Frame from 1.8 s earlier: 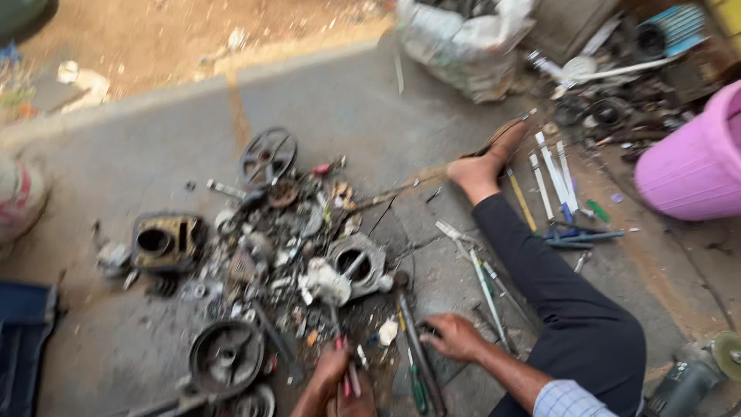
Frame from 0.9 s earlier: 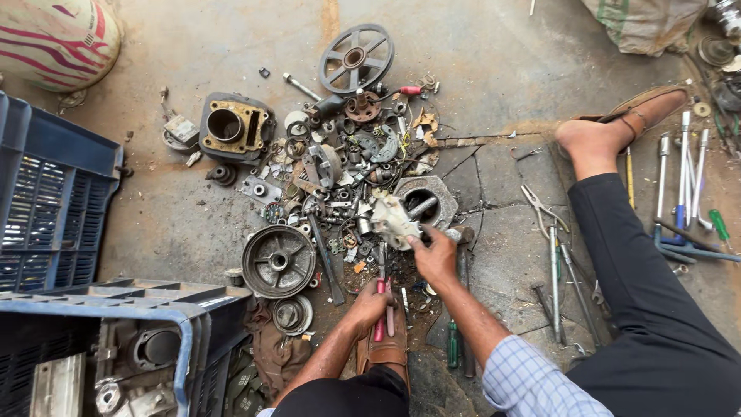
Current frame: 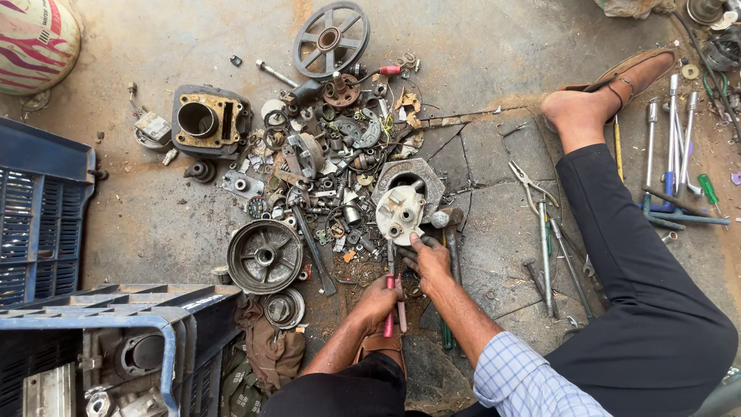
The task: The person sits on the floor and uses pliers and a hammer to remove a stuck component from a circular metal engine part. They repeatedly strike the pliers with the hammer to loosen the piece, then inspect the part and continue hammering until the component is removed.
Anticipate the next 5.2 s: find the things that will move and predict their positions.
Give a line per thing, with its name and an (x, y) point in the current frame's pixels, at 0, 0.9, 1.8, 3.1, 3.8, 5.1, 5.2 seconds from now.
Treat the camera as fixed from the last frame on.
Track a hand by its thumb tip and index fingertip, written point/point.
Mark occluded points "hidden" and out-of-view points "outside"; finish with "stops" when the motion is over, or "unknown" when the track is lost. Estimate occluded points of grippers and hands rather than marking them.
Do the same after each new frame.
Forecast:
red-handled pliers: (390, 287) (398, 287) (391, 264) (400, 266) (394, 262) stops
hammer with dark metal handle: (454, 257) (454, 257) (457, 270) (522, 214) outside outside outside
whitish circular metal engine part: (401, 214) (392, 218) (401, 197) (398, 198) (390, 196) (388, 196) (385, 201)
left hand: (400, 295)/(399, 289) (408, 293)/(400, 286) (403, 272)/(392, 258) (404, 275)/(394, 262) (396, 271)/(388, 261) (395, 269)/(389, 269) (393, 270)/(388, 271)
right hand: (412, 237)/(413, 238) (409, 241)/(412, 239) (452, 285)/(455, 280) (503, 278)/(482, 269) (727, 264)/(639, 239) (728, 241)/(649, 237) outside/(694, 204)

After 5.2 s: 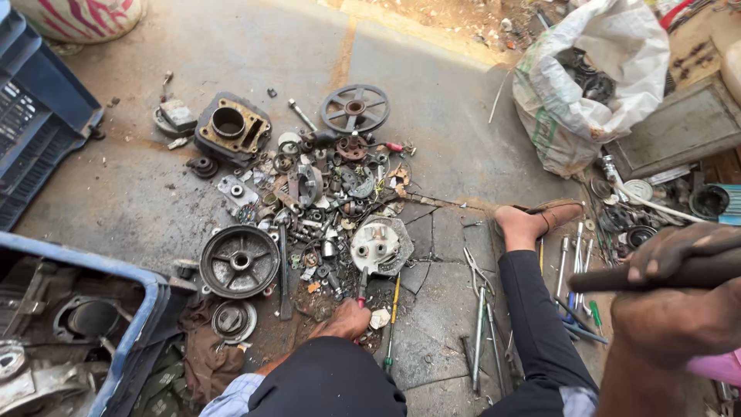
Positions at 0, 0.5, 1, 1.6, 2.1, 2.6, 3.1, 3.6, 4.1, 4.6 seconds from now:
red-handled pliers: (361, 301) (356, 307) (354, 292) (356, 297) (357, 303) (354, 297) (352, 295) (340, 298) (331, 289) (332, 292)
hammer with dark metal handle: (700, 272) (472, 305) (410, 273) (485, 297) (412, 286) (436, 258) (439, 255) (458, 285) (452, 301) (459, 294)
left hand: (363, 310)/(356, 312) (361, 308)/(357, 312) (361, 306)/(356, 308) (358, 307)/(350, 306) (357, 306)/(350, 304) (356, 307)/(350, 307) (353, 304)/(350, 310) (346, 308)/(343, 302) (338, 301)/(336, 292) (339, 301)/(336, 293)
right hand: (669, 286)/(608, 269) (471, 310)/(459, 333) (412, 287)/(418, 297) (475, 325)/(457, 340) (408, 306)/(408, 321) (432, 280)/(438, 294) (432, 277)/(439, 289) (449, 301)/(439, 319) (440, 319)/(446, 332) (412, 262)/(403, 255)

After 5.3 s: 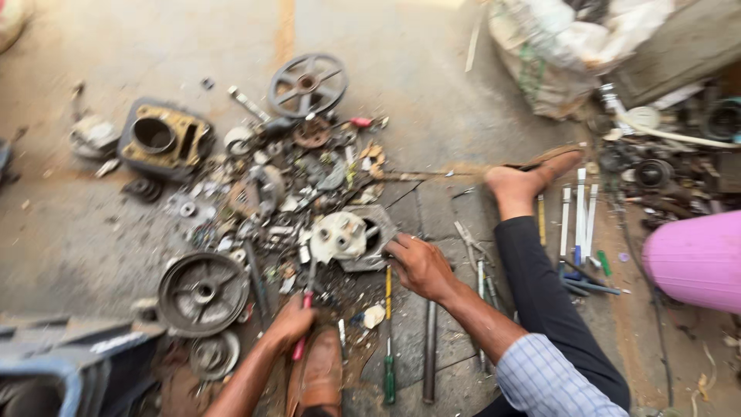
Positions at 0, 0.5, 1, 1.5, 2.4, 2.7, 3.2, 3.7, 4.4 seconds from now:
red-handled pliers: (307, 305) (301, 299) (313, 303) (323, 331) (352, 357) (355, 355) (357, 351) (357, 340) (349, 342)
whitish circular metal engine part: (338, 236) (331, 235) (337, 235) (377, 251) (419, 281) (419, 281) (424, 283) (422, 279) (409, 273)
left hand: (316, 311)/(307, 303) (316, 303)/(313, 294) (321, 312)/(314, 303) (331, 347)/(333, 331) (359, 377)/(365, 347) (359, 382)/(368, 350) (367, 375)/(368, 350) (360, 356)/(358, 337) (359, 366)/(357, 353)
right hand: (401, 255)/(398, 247) (420, 204)/(423, 187) (353, 251)/(350, 231) (392, 261)/(393, 244) (431, 300)/(412, 282) (427, 298)/(412, 282) (434, 306)/(413, 284) (428, 291)/(417, 279) (429, 284)/(418, 284)

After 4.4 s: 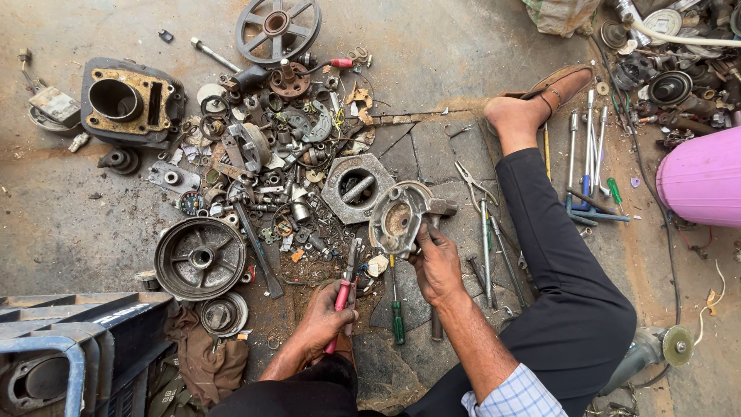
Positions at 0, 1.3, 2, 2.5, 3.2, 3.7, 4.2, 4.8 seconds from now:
red-handled pliers: (344, 292) (349, 296) (354, 300) (353, 300) (353, 303) (357, 302) (345, 291) (341, 293)
whitish circular metal engine part: (399, 219) (411, 221) (416, 232) (412, 231) (411, 231) (418, 223) (410, 228) (396, 230)
left hand: (355, 313)/(353, 301) (354, 320)/(352, 303) (357, 326)/(359, 303) (358, 327)/(358, 310) (358, 328)/(358, 299) (358, 332)/(361, 298) (355, 317)/(346, 280) (346, 320)/(341, 290)

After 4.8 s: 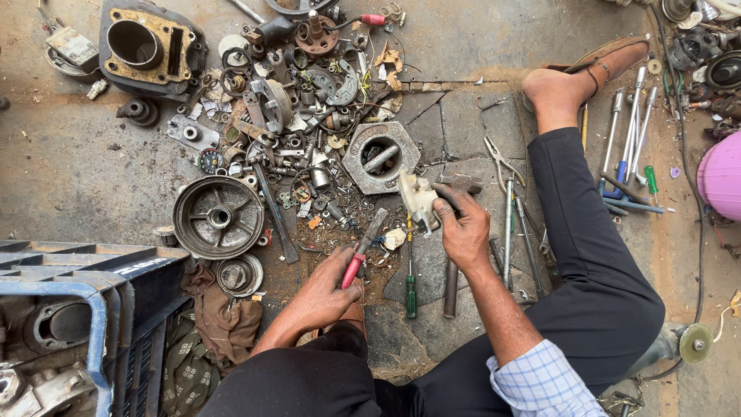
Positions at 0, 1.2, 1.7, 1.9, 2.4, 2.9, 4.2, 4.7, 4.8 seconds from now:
red-handled pliers: (357, 262) (361, 251) (358, 221) (355, 223) (360, 226) (358, 226) (369, 216) stops
hammer with dark metal handle: (453, 272) (453, 272) (453, 272) (453, 272) (453, 272) (453, 272) (471, 211) (489, 209) (504, 197)
whitish circular metal engine part: (418, 202) (390, 181) (381, 155) (380, 156) (383, 157) (390, 160) (399, 153) stops
left hand: (360, 289)/(356, 259) (369, 272)/(360, 254) (369, 235)/(349, 222) (369, 235)/(355, 228) (374, 239)/(359, 228) (372, 244)/(358, 228) (372, 232)/(366, 214) (372, 231)/(365, 223) (371, 231)/(364, 223)
right hand: (437, 202)/(436, 187) (403, 192)/(400, 176) (426, 213)/(430, 198) (427, 206)/(437, 190) (408, 180)/(417, 155) (412, 188)/(425, 151) (442, 227)/(444, 230) (456, 242)/(464, 237) (465, 231)/(469, 228)

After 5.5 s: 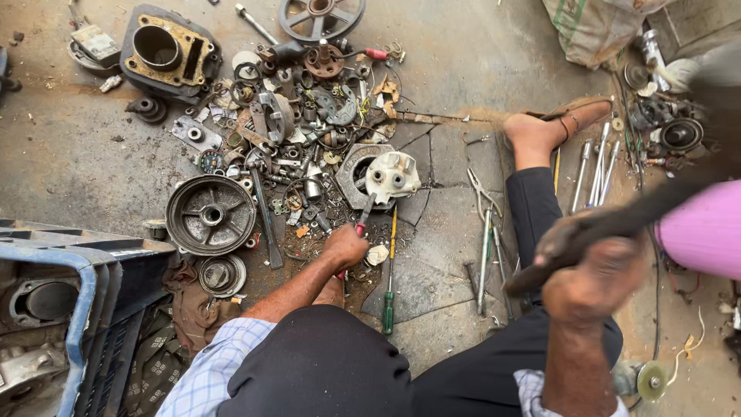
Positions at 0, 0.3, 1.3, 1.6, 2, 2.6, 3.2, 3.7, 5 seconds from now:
red-handled pliers: (360, 229) (360, 236) (353, 228) (355, 222) (354, 224) (357, 225) (358, 220) (355, 210) (355, 222)
hammer with dark metal handle: (654, 206) (405, 228) (420, 216) (422, 216) (423, 216) (706, 224) (485, 229) (412, 220) outside
left hand: (359, 247)/(356, 249) (359, 241)/(354, 238) (349, 246)/(346, 240) (348, 238)/(348, 241) (349, 239)/(348, 241) (356, 244)/(351, 248) (353, 241)/(349, 243) (355, 235)/(348, 232) (353, 239)/(349, 241)
right hand: (605, 244)/(571, 231) (414, 242)/(422, 248) (427, 239)/(432, 251) (427, 238)/(433, 244) (426, 239)/(432, 243) (714, 235)/(652, 222) (490, 256)/(478, 273) (438, 234)/(444, 234) (558, 176)/(540, 196)

